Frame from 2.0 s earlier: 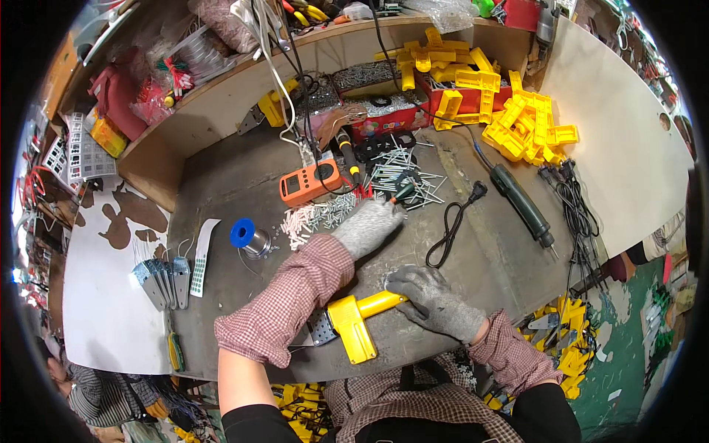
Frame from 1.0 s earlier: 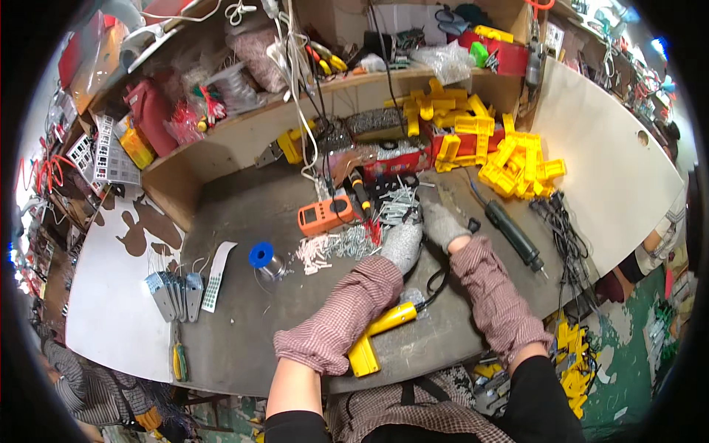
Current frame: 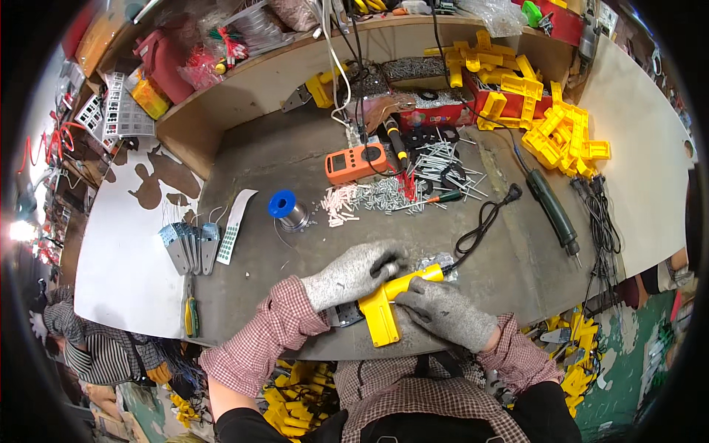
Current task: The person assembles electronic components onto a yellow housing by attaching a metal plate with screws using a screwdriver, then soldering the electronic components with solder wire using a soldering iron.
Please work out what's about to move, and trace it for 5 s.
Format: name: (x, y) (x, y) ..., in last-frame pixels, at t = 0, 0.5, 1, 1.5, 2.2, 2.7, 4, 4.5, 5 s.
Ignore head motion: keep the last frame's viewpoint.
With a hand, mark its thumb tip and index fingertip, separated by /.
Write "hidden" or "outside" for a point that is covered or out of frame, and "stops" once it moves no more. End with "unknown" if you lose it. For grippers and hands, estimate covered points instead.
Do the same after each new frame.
yellow pipe welder with metal plate and cord: (376, 302) (381, 303) (389, 306) (393, 310) (394, 310) (392, 307) (397, 281) (398, 287) (390, 298)
dark green electric screwdriver: (552, 210) (552, 210) (555, 197) (498, 256) (499, 249) (480, 248) (406, 349) (443, 349) (466, 274)
left hand: (393, 271)/(401, 257) (388, 288)/(391, 271) (406, 301)/(422, 269) (434, 295)/(436, 263) (430, 300)/(429, 268) (430, 296)/(427, 272) (442, 286)/(435, 255) (433, 280)/(431, 256) (401, 308)/(393, 266)
right hand: (413, 310)/(405, 301) (482, 259)/(481, 240) (551, 201)/(532, 174) (494, 296)/(460, 249) (500, 294)/(464, 236) (458, 287)/(435, 237) (384, 376)/(374, 361) (438, 361)/(398, 356) (436, 301)/(405, 248)

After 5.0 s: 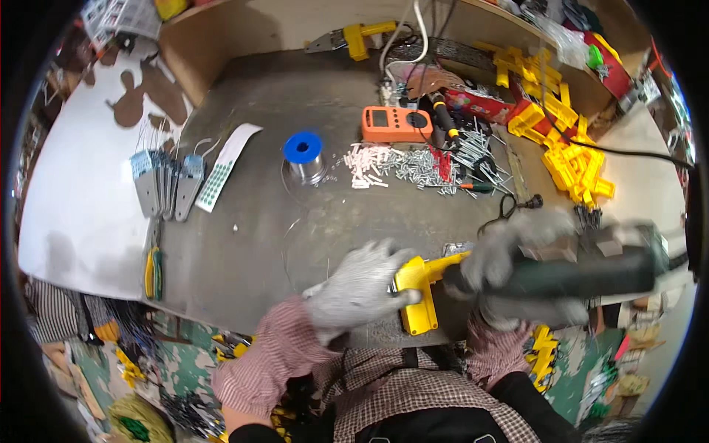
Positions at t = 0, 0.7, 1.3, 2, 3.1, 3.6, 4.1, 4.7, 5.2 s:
yellow pipe welder with metal plate and cord: (414, 281) (410, 293) (411, 283) (411, 283) (404, 289) (405, 292) (404, 294) (386, 283) (390, 289)
dark green electric screwdriver: (559, 271) (444, 248) (522, 234) (516, 238) (498, 233) (496, 236) (498, 236) (518, 257) (510, 261)
left hand: (423, 293)/(417, 246) (400, 304)/(401, 263) (309, 179)/(310, 168) (356, 257)/(353, 246) (376, 301)/(373, 281) (374, 296)/(378, 281) (372, 292)/(372, 282) (317, 187)/(315, 179) (367, 308)/(360, 300)
right hand: (529, 295)/(493, 234) (389, 272)/(389, 221) (551, 224)/(539, 207) (544, 222)/(531, 211) (539, 216)/(521, 206) (539, 216)/(521, 206) (533, 214)/(515, 206) (549, 246)/(534, 231) (549, 251)/(533, 238)

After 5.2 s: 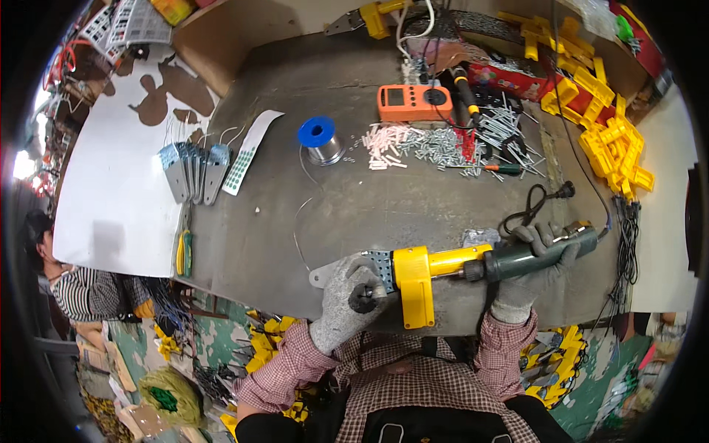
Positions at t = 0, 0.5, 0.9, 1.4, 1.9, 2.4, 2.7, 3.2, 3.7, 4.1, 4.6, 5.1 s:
yellow pipe welder with metal plate and cord: (412, 272) (419, 274) (423, 273) (420, 272) (416, 274) (411, 275) (418, 283) (408, 275) (366, 221) stops
dark green electric screwdriver: (532, 255) (529, 261) (525, 266) (522, 266) (523, 266) (597, 248) (600, 255) stops
white sheet of green dot stickers: (248, 152) (248, 152) (248, 152) (248, 152) (248, 152) (248, 152) (248, 152) (248, 152) (268, 132) (279, 137) (256, 164) (256, 173)
left hand: (381, 291)/(372, 283) (387, 298)/(380, 286) (391, 299)/(389, 286) (388, 293)/(387, 282) (389, 294)/(386, 283) (383, 309)/(376, 263) (380, 309)/(377, 274) (369, 301)/(365, 276) (266, 156)/(257, 130) (266, 153)/(260, 122) (261, 159)/(233, 111) (272, 188)/(237, 151)
right hand: (576, 247)/(560, 230) (574, 254)/(558, 240) (570, 258)/(561, 242) (569, 262)/(554, 247) (552, 262)/(540, 252) (585, 239)/(597, 221) (549, 180)/(561, 172) (545, 177)/(564, 164) (429, 80)/(427, 69) (436, 95)/(433, 81) (432, 97)/(427, 84) (283, 190)/(277, 172)

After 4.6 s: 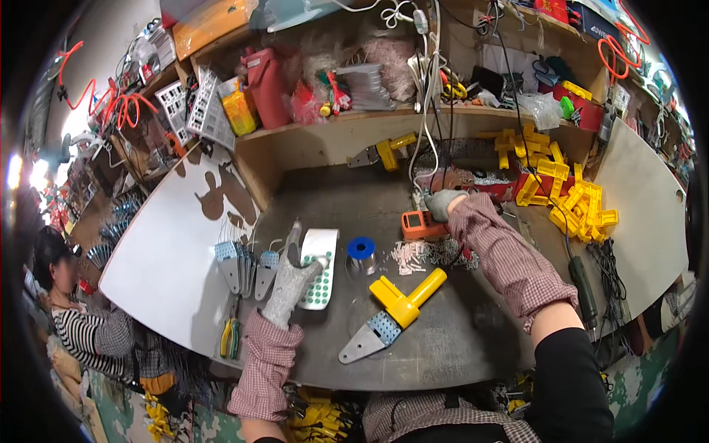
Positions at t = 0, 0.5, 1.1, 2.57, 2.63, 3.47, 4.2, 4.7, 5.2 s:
yellow pipe welder with metal plate and cord: (400, 310) (400, 310) (400, 310) (400, 310) (400, 310) (401, 303) outside outside hidden
white sheet of green dot stickers: (318, 268) (327, 272) (376, 245) (315, 249) (311, 259) (305, 272) stops
left hand: (323, 264)/(298, 225) (337, 284)/(307, 255) (323, 272)/(297, 245) (321, 263)/(314, 251) (312, 255)/(307, 249) (429, 301)/(421, 276) outside/(283, 431) outside outside
right hand: (436, 216)/(431, 207) (349, 285)/(347, 271) (379, 263)/(382, 258) (376, 253)/(378, 253) (389, 254)/(394, 249) (437, 217)/(440, 211) (451, 324)/(439, 311) (426, 362)/(424, 362) (418, 368)/(415, 367)

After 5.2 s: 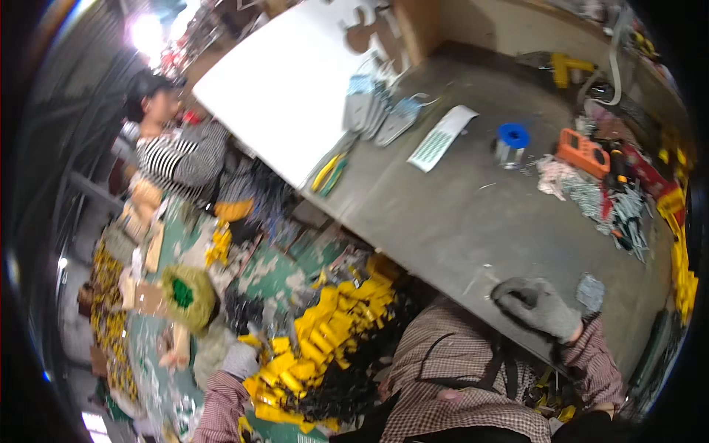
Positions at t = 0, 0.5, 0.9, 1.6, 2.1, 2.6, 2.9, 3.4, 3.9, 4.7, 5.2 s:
metal heating plate with white wires: (398, 121) (389, 120) (517, 290) (526, 285) (527, 286) (512, 285) (509, 280) (510, 295) hidden hidden hidden
black gasket: hidden hidden hidden (638, 217) (570, 319) hidden hidden hidden hidden hidden hidden
left hand: (265, 356)/(266, 335) (392, 125)/(387, 114) (493, 306)/(515, 279) (557, 308)/(560, 295) (561, 317)/(564, 298) (534, 324)/(555, 289) (536, 321)/(549, 291) (589, 271)/(588, 256) (628, 222)/(629, 215) (575, 322)/(588, 312) (578, 323)/(588, 314)

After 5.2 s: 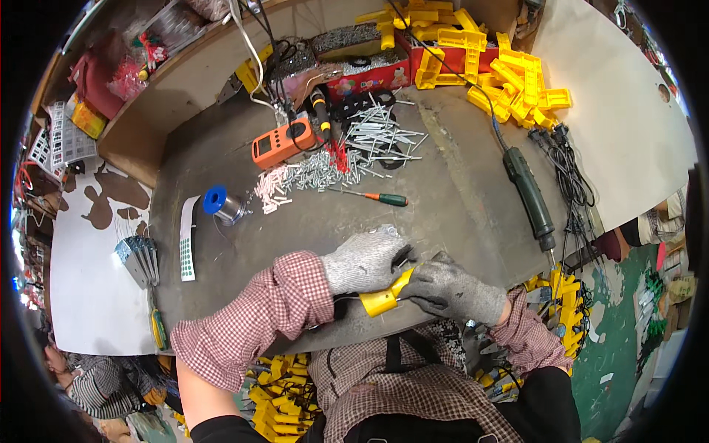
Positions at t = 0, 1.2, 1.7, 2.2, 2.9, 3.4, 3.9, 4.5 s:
dark green electric screwdriver: (528, 196) (528, 196) (528, 196) (528, 196) (547, 171) (460, 214) (446, 218) (445, 214)
metal heating plate with white wires: hidden (308, 310) (314, 309) (306, 313) (318, 300) (309, 307) (312, 307) (314, 303)
yellow plastic housing with handle: (383, 297) (352, 279) (345, 280) (337, 284) (355, 269) (348, 272) stops
left hand: (402, 271)/(409, 251) (345, 317)/(325, 279) (350, 320)/(331, 280) (351, 321)/(323, 282) (360, 307)/(332, 271) (355, 310)/(325, 275) (354, 310)/(324, 275) (251, 212)/(250, 207)
right hand: (416, 301)/(404, 294) (381, 293)/(375, 263) (377, 298)/(374, 264) (370, 308)/(357, 273) (536, 166)/(541, 152) (486, 189)/(478, 176) (474, 193)/(466, 175) (469, 190)/(459, 171)

